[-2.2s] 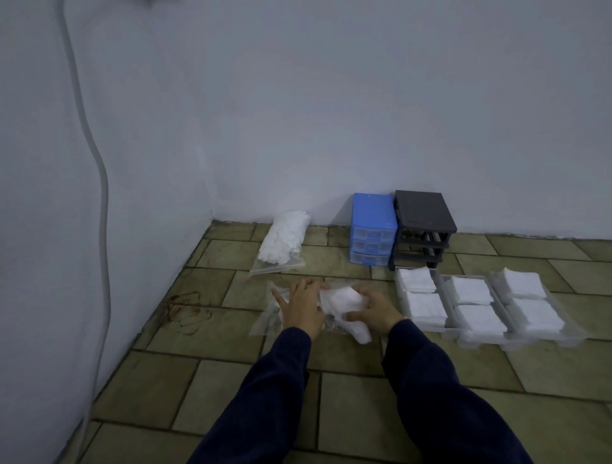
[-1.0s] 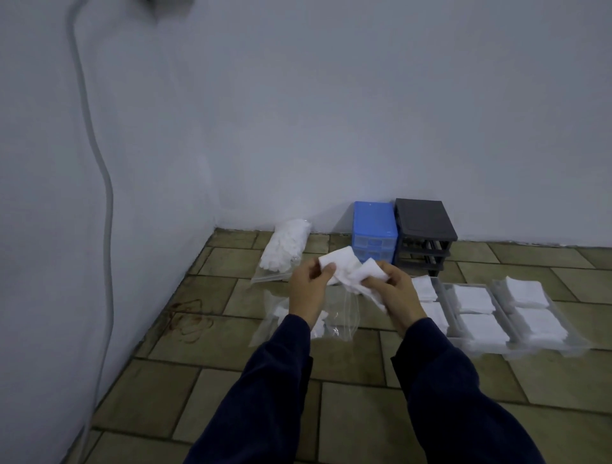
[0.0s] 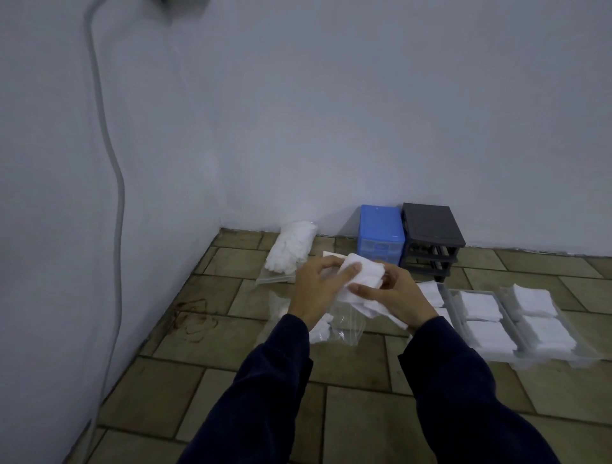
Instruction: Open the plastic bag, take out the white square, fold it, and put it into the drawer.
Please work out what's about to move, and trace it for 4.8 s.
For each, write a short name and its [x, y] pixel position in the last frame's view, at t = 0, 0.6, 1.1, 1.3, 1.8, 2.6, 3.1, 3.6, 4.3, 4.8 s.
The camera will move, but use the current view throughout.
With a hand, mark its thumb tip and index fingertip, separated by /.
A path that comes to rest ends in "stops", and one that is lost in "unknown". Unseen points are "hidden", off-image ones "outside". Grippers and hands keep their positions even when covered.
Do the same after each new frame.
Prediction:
left hand: [353, 263]/[355, 266] [332, 255]/[337, 256] [338, 260]/[335, 261] [346, 263]/[347, 260] [347, 258]/[357, 258] [337, 270]/[347, 266] [345, 270]/[346, 275] [335, 278]/[341, 264] [326, 267]/[343, 254] [334, 266]/[344, 263]
right hand: [348, 287]/[354, 271] [360, 284]/[362, 285] [363, 271]/[363, 270] [356, 271]/[358, 278] [361, 271]/[363, 274] [359, 278]/[363, 284] [359, 279]/[368, 287] [373, 276]/[382, 264] [349, 279]/[354, 281] [351, 269]/[358, 269]

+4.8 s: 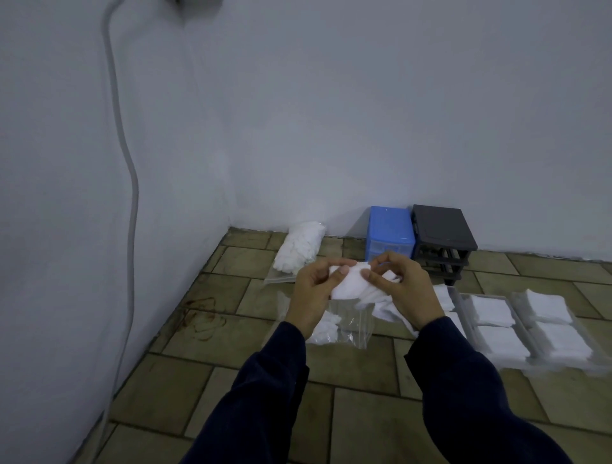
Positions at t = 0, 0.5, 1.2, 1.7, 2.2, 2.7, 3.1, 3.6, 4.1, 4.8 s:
bunch of white cotton squares: [359, 285] [357, 285] [374, 286] [368, 285] [368, 285] [362, 286] [367, 279] [357, 282] [357, 286] [384, 293]
left hand: [344, 267]/[353, 265] [346, 262]/[350, 267] [358, 281]/[370, 276] [352, 267]/[359, 269] [353, 274]/[360, 273] [350, 274]/[355, 270] [336, 277]/[348, 260] [336, 268]/[347, 259] [336, 260]/[351, 261] [380, 283]/[380, 267]
right hand: [361, 271]/[368, 271] [356, 282]/[366, 286] [368, 262]/[373, 260] [363, 279]/[369, 267] [373, 270]/[374, 270] [363, 278]/[367, 273] [381, 270]/[397, 268] [357, 275]/[372, 281] [356, 281]/[365, 276] [390, 287]/[399, 283]

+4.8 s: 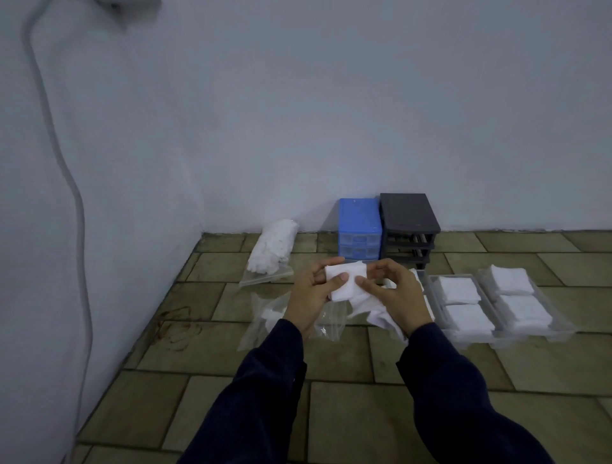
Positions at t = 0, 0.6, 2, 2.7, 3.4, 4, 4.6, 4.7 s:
bunch of white cotton squares: [351, 284] [440, 301] [471, 326] [477, 318] [524, 309] [521, 298] [521, 296] [516, 295]
left hand: [346, 275]/[345, 259] [431, 290]/[425, 274] [461, 309]/[465, 301] [461, 304]/[462, 295] [458, 281]/[462, 282] [468, 278]/[467, 279] [529, 296]/[531, 293] [521, 292]/[527, 294]
right hand: [356, 277]/[364, 273] [447, 296]/[449, 292] [470, 315]/[464, 305] [483, 305]/[476, 297] [499, 280]/[501, 280] [500, 263]/[501, 265] [504, 262]/[506, 271] [497, 266]/[493, 271]

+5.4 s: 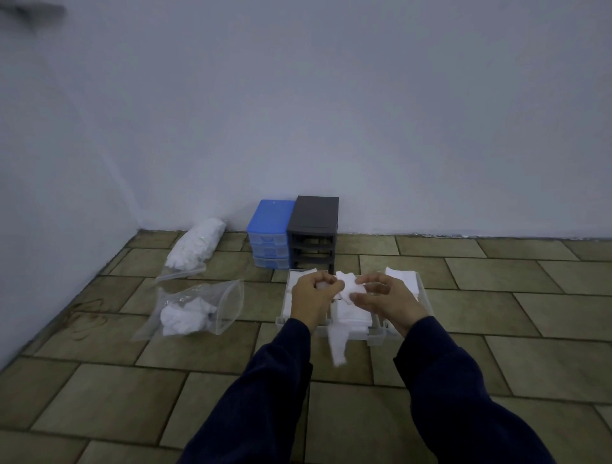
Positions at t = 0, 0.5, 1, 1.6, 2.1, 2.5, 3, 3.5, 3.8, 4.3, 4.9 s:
bunch of white cotton squares: [346, 289] [343, 282] [334, 290] [271, 285] [262, 292] [285, 303] [311, 306] [345, 262] [349, 275] [365, 275] [408, 302]
single white cotton square: [338, 344] [338, 344] [338, 344] [338, 344] [302, 375] [292, 314] hidden hidden hidden hidden hidden
left hand: [340, 282]/[339, 286] [330, 287]/[323, 266] [319, 283]/[332, 282] [265, 279]/[264, 276] [254, 285]/[255, 282] [277, 291]/[282, 290] [304, 288]/[311, 294] [324, 267]/[329, 262] [323, 274]/[329, 270] [352, 306]/[340, 274] [374, 291]/[380, 280]
right hand: [349, 298]/[353, 282] [359, 281]/[361, 270] [334, 280]/[342, 263] [304, 346]/[301, 334] [303, 359]/[302, 350] [290, 302]/[290, 299] [305, 294]/[312, 289] [360, 261]/[370, 255] [361, 274]/[375, 268] [377, 273]/[389, 270] [420, 302]/[436, 298]

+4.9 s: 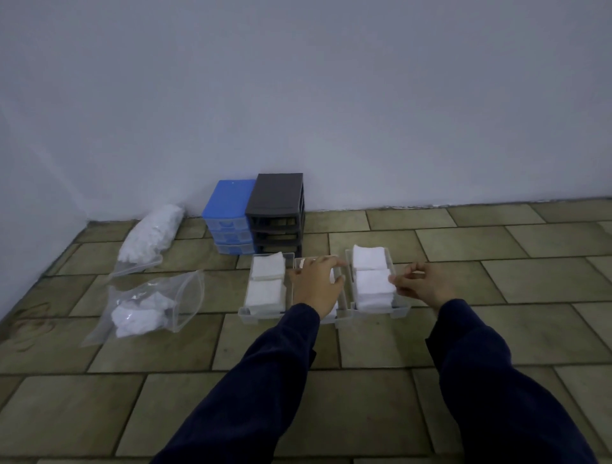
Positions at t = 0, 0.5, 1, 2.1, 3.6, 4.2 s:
clear plastic zip bag with a few white squares: [149, 308] [149, 308] [149, 308] [149, 308] [165, 308] [168, 301]
left hand: [340, 272]/[347, 260] [316, 265]/[333, 254] [295, 264]/[308, 254] [135, 291]/[144, 276] [126, 312]/[138, 296] [129, 307]/[141, 289]
right hand: [388, 279]/[404, 274] [360, 254]/[367, 235] [342, 271]/[358, 246] [218, 287]/[213, 280] [172, 310]/[177, 309] [209, 270]/[225, 260]

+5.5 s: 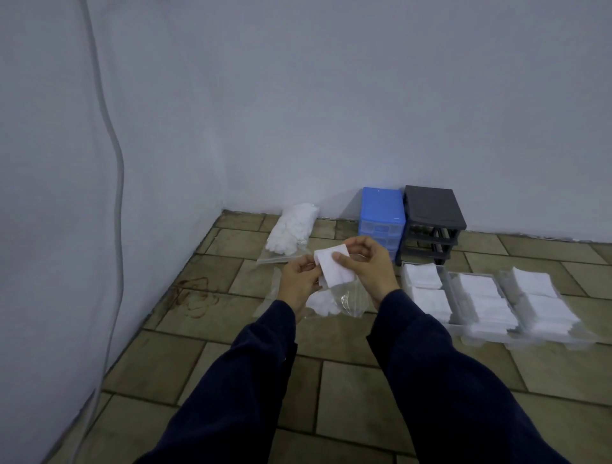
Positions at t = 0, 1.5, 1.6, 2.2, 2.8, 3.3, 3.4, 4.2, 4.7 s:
clear plastic zip bag with a few white squares: [320, 298] [320, 298] [320, 298] [320, 298] [320, 298] [320, 298] [320, 298] [293, 299] [287, 307]
white cotton square: [335, 265] [424, 270] stops
left hand: [328, 266]/[331, 262] [394, 267]/[398, 264] [396, 269]/[400, 264] [393, 270]/[398, 264] [396, 268]/[406, 261] [356, 257]/[368, 251] [340, 261]/[351, 254] [267, 299]/[280, 281] [260, 297]/[273, 276]
right hand: [333, 255]/[344, 245] [435, 264]/[441, 255] [434, 267]/[440, 257] [395, 282]/[405, 260] [407, 272]/[414, 249] [385, 280]/[375, 272] [373, 286]/[364, 283] [315, 303]/[313, 305] [286, 313]/[289, 295]

